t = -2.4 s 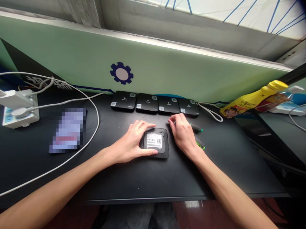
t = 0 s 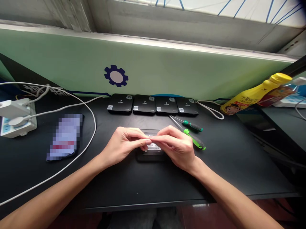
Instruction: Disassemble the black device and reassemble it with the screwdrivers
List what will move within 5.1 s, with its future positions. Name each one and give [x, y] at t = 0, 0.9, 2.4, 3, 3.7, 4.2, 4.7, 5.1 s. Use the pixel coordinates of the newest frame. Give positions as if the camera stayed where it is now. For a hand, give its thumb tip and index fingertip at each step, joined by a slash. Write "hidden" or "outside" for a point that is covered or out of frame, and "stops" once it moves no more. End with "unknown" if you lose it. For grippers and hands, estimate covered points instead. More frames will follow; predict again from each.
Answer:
left hand: [151, 141]/[151, 143] [141, 128]/[142, 131] [141, 123]/[139, 125] [143, 126]/[139, 128] [145, 133]/[144, 131] [145, 133]/[147, 132] stops
right hand: [156, 142]/[151, 139] [154, 142]/[154, 141] [144, 154]/[143, 154] [144, 155]/[142, 155] [162, 129]/[155, 137] [167, 125]/[159, 133] [168, 125]/[162, 134] [171, 123]/[165, 131]

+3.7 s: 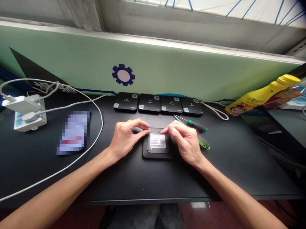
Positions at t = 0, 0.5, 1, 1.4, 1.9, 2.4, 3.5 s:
lime green and black screwdriver: [198, 140] [198, 140] [198, 140] [198, 140] [195, 131] [190, 128] hidden
left hand: [151, 130]/[150, 129] [151, 131]/[153, 129] [151, 132]/[154, 129] [152, 130]/[153, 128] [155, 161]/[163, 127] [157, 164]/[160, 131] [161, 161]/[167, 135]
right hand: [169, 127]/[162, 134] [174, 123]/[166, 131] [175, 123]/[168, 132] [178, 121]/[171, 129] [187, 131]/[196, 132] [188, 132]/[186, 131] unknown

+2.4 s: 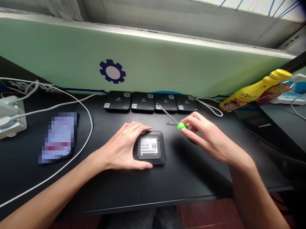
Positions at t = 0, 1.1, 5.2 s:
left hand: [151, 166]/[154, 131] [155, 164]/[160, 135] [163, 140]/[167, 139]

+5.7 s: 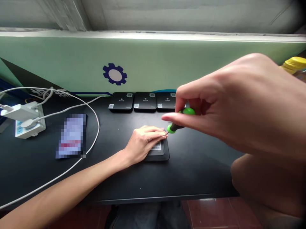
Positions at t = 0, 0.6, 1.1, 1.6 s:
right hand: [167, 116]/[188, 118] [175, 119]/[185, 117] [177, 125]/[191, 119] [181, 125]/[194, 121]

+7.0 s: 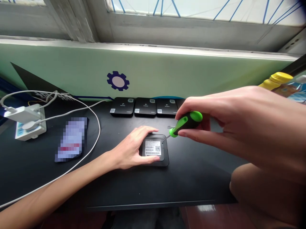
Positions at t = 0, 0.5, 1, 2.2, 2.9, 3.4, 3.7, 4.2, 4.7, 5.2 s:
lime green and black screwdriver: [180, 127] [159, 126] [151, 126] [139, 123] [148, 114] [150, 112] [149, 117] [142, 122] [144, 122] [147, 123]
left hand: [158, 159]/[160, 131] [151, 169]/[154, 134] [152, 170]/[152, 135] [152, 170]/[152, 131] [152, 173]/[152, 129] [143, 140]/[145, 139] [144, 141]/[144, 142] [144, 137]/[142, 138] [147, 138]/[145, 138] [147, 139]/[145, 139]
right hand: [182, 129]/[184, 125] [164, 132]/[164, 125] [157, 129]/[156, 127] [138, 122]/[138, 122] [152, 100]/[158, 107] [154, 96]/[162, 102] [152, 103]/[160, 108] [140, 118]/[150, 118] [138, 119]/[150, 117] [141, 125]/[150, 118]

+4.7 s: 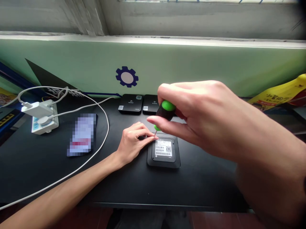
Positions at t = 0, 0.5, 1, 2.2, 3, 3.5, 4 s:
left hand: [157, 137]/[155, 137] [157, 138]/[155, 138] [157, 138]/[155, 138] [158, 136]/[160, 136] [162, 172]/[165, 132] [161, 171]/[163, 133] [162, 169]/[154, 133]
right hand: [153, 118]/[167, 116] [156, 124]/[166, 117] [163, 128]/[163, 122] unknown

